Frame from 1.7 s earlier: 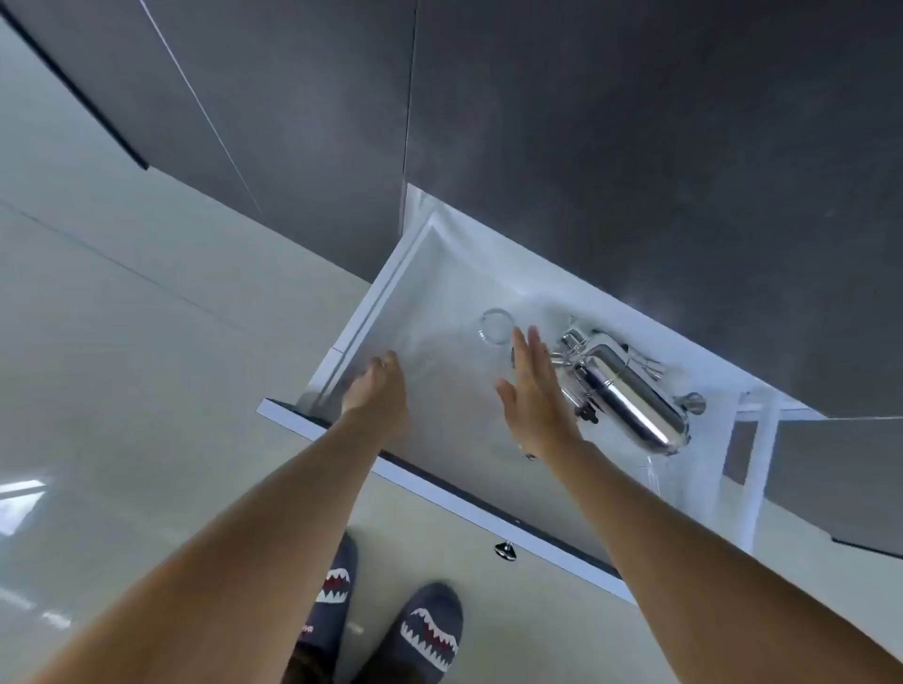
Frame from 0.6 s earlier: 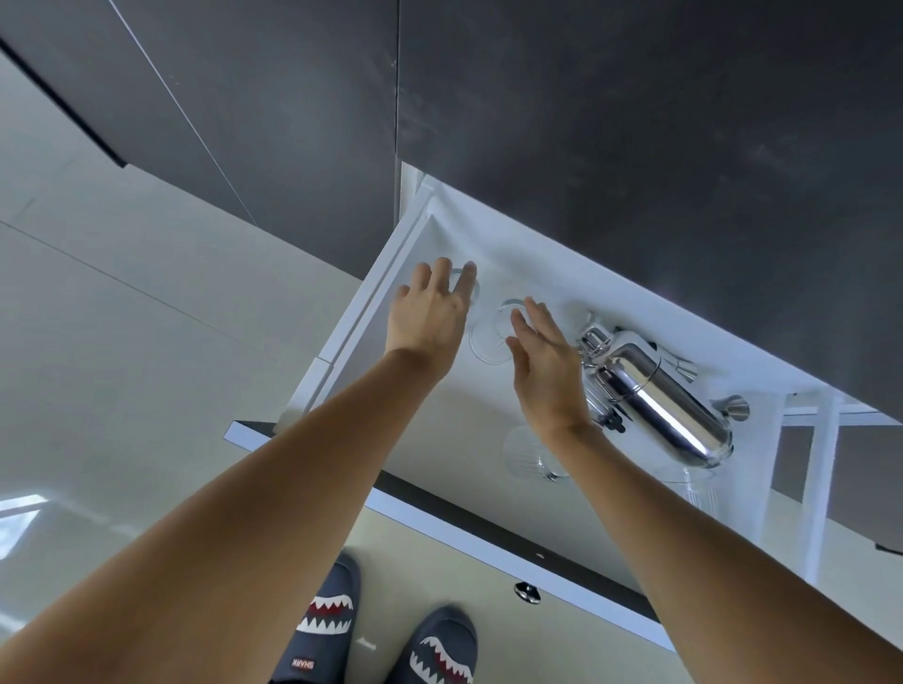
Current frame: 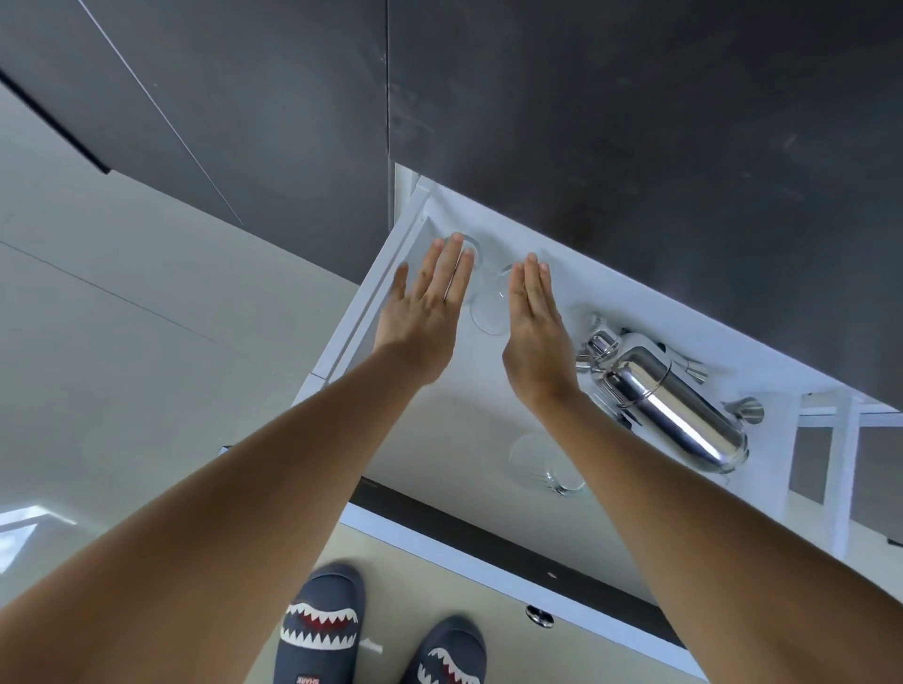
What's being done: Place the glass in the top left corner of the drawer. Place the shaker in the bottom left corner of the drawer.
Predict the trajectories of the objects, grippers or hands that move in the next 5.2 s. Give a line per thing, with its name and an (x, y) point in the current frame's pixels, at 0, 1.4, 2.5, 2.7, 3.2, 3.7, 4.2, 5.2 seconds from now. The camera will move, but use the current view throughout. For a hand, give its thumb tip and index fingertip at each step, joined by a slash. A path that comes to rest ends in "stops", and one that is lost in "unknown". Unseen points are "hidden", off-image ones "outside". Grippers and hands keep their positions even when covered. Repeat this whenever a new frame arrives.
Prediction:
clear ribbed glass: (495, 299) (517, 274) stops
clear ribbed glass: (546, 464) (545, 457) (430, 353) (435, 330) (442, 305) stops
clear ribbed glass with label: hidden (668, 518) (496, 364) (493, 341) (487, 327) (496, 324) stops
steel cocktail shaker: (672, 402) (672, 402) (672, 402) (672, 402) (672, 402) (672, 402) (673, 400) (485, 463)
left hand: (441, 306)/(462, 240) (559, 497)/(588, 436) (447, 351)/(445, 291) (450, 329)/(442, 269) (457, 299)/(446, 243) (574, 369)/(586, 313) (624, 404)/(661, 334) (443, 485)/(478, 403)
right hand: (542, 333)/(526, 267) (648, 551)/(678, 518) (495, 367)/(527, 325) (489, 343)/(522, 301) (490, 324)/(523, 283) (654, 403)/(712, 377) (675, 465)/(717, 413) (521, 509)/(532, 445)

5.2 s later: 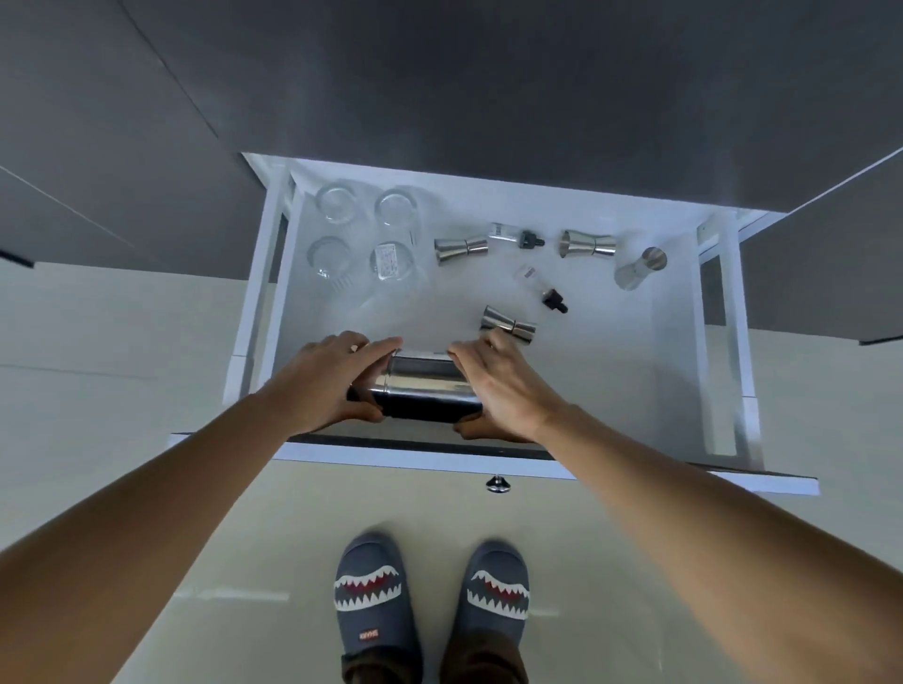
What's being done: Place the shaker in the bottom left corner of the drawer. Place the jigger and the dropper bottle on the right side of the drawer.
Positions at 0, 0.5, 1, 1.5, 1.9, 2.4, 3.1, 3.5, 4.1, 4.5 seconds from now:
steel cocktail shaker: (420, 386) (380, 390) (365, 397) (382, 331) stops
steel jigger: (460, 250) (460, 250) (460, 250) (460, 250) (467, 233) (451, 237) (454, 237) (445, 226) (455, 238) (451, 240)
steel jigger: (508, 326) (508, 326) (508, 326) (508, 326) (529, 277) (528, 276) (498, 270) (500, 246) stops
clear dropper bottle with black cap: (515, 237) (515, 237) (515, 237) (515, 237) (515, 237) (515, 237) (515, 237) (520, 238) (525, 240) (538, 256)
left hand: (387, 415)/(397, 338) (362, 400)/(373, 334) (337, 415)/(350, 368) (455, 287)/(450, 267) (460, 263)/(469, 235) (446, 268)/(451, 259) (468, 231)/(437, 217) (457, 224)/(455, 192) (496, 284)/(501, 232) (499, 282)/(500, 231)
right hand: (471, 416)/(459, 358) (408, 399)/(407, 341) (389, 401)/(387, 354) (539, 297)/(551, 269) (539, 299)/(550, 285) (529, 288)/(537, 272) (491, 278)/(498, 260) (538, 262)/(524, 223) (541, 291)/(528, 248) (559, 295)/(544, 264)

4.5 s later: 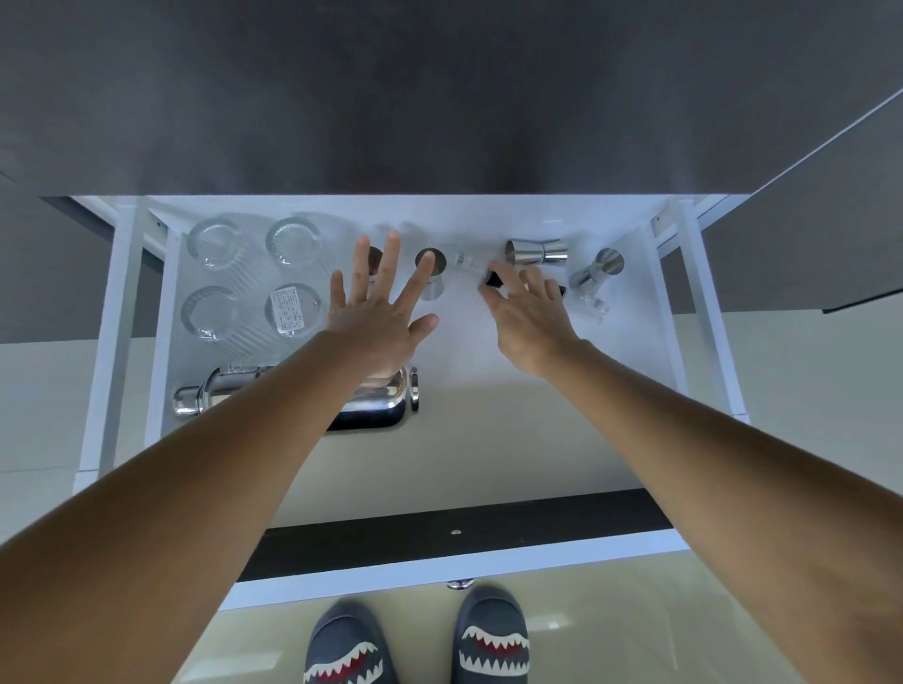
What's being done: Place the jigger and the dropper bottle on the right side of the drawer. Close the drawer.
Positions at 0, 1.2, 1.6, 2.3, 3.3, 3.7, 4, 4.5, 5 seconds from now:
steel jigger: (538, 252) (540, 300) (411, 308) (383, 314) stops
steel jigger: (597, 272) (634, 284) (507, 314) (440, 315) stops
clear dropper bottle with black cap: (481, 271) (479, 413) (479, 413) (479, 413) (505, 286) (488, 283) (492, 288) stops
clear dropper bottle with black cap: (583, 300) (583, 300) (583, 300) (583, 300) (580, 291) (544, 287) stops
left hand: (434, 312)/(427, 251) (535, 302)/(528, 290) (428, 326)/(413, 319) (397, 321)/(371, 280) (522, 303)/(511, 283) (494, 300)/(494, 277) (500, 299)/(495, 263) (433, 409)/(418, 360) (374, 575)/(305, 479)
right hand: (509, 315)/(487, 280) (610, 283)/(628, 264) (493, 323)/(498, 299) (461, 323)/(467, 273) (563, 298)/(570, 287) (527, 296)/(533, 287) (525, 300)/(536, 277) (573, 430)/(581, 404) (536, 552)/(579, 457)

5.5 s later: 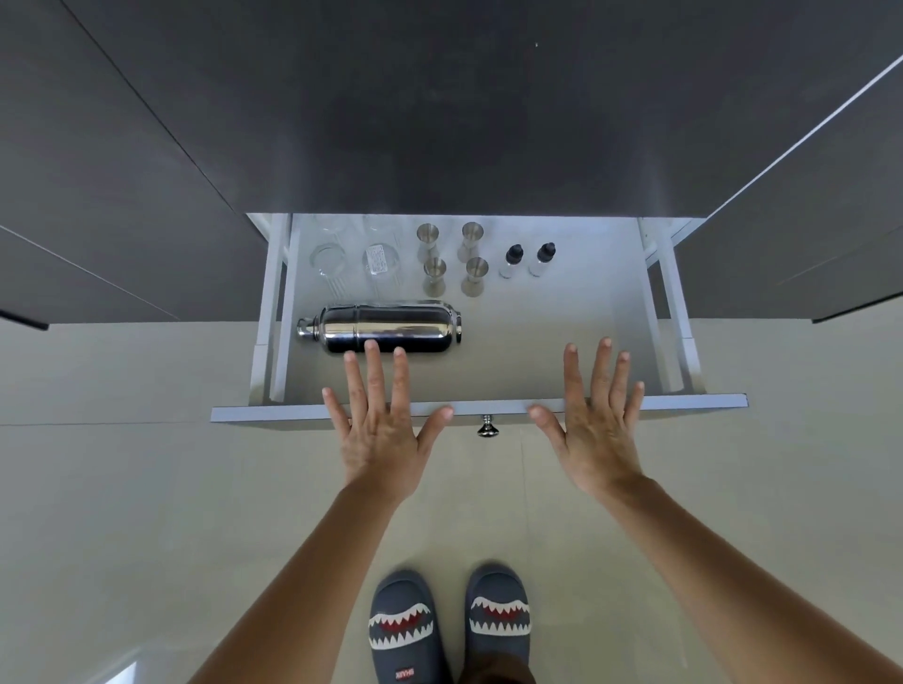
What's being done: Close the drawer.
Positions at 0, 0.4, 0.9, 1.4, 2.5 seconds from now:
white drawer with dark front: (477, 322) (476, 294) (475, 274) (473, 256) (474, 239)
left hand: (446, 406)/(394, 347) (446, 344)/(394, 289) (445, 289)/(389, 242) (443, 251)/(371, 216) (438, 210)/(349, 218)
right hand: (536, 402)/(574, 348) (529, 343)/(572, 293) (526, 292)/(577, 246) (522, 254)/(586, 220) (519, 212)/(602, 221)

